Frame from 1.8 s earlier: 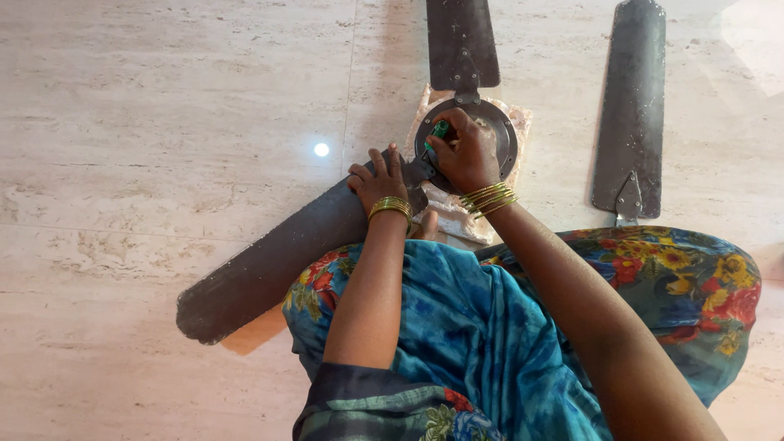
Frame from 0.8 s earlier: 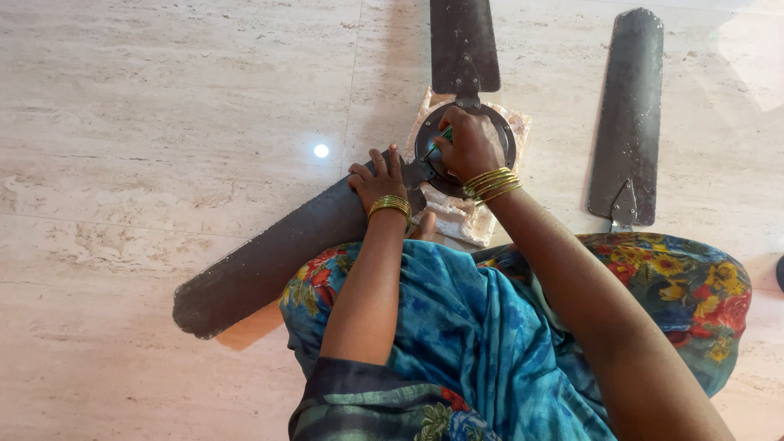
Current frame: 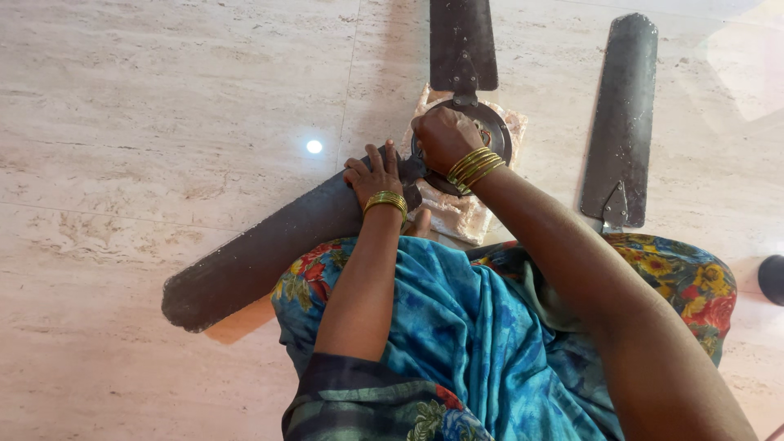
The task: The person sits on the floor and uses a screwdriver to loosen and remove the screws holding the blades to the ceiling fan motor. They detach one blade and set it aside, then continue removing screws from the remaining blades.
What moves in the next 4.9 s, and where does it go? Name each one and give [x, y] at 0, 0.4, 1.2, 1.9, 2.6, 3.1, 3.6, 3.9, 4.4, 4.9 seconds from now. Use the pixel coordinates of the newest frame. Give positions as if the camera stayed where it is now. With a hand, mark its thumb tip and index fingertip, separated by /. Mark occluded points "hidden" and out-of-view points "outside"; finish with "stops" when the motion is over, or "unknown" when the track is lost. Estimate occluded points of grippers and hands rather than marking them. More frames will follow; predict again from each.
left hand: [391, 192]/[387, 140] [391, 186]/[388, 139] [392, 189]/[388, 138] [395, 189]/[388, 138] [401, 195]/[390, 138] [402, 204]/[390, 138] stops
right hand: [423, 142]/[426, 139] [419, 139]/[432, 130] [420, 143]/[423, 139] [432, 149]/[423, 151] [431, 139]/[436, 130] [428, 143]/[426, 136] [435, 144]/[436, 131] [439, 143]/[435, 134] [415, 137]/[431, 135] [429, 132]/[419, 120]

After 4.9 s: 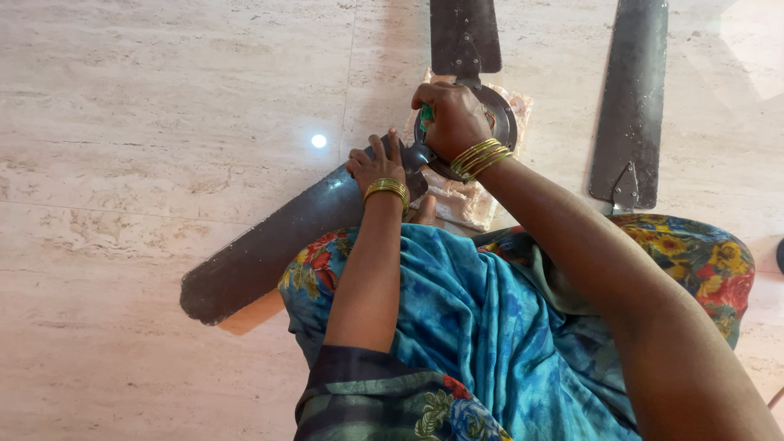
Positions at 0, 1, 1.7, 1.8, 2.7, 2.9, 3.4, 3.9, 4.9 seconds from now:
green-handled screwdriver: [424, 123] [425, 122] [431, 115] [431, 116] [435, 115] [439, 116] [435, 119] [430, 124] [429, 125]
right hand: [429, 119]/[419, 107] [418, 114]/[419, 95] [430, 105]/[429, 89] [432, 106]/[428, 89] [435, 107]/[435, 86] [442, 106]/[447, 89] [438, 115]/[439, 96] [434, 120]/[428, 103] [431, 116]/[427, 102]

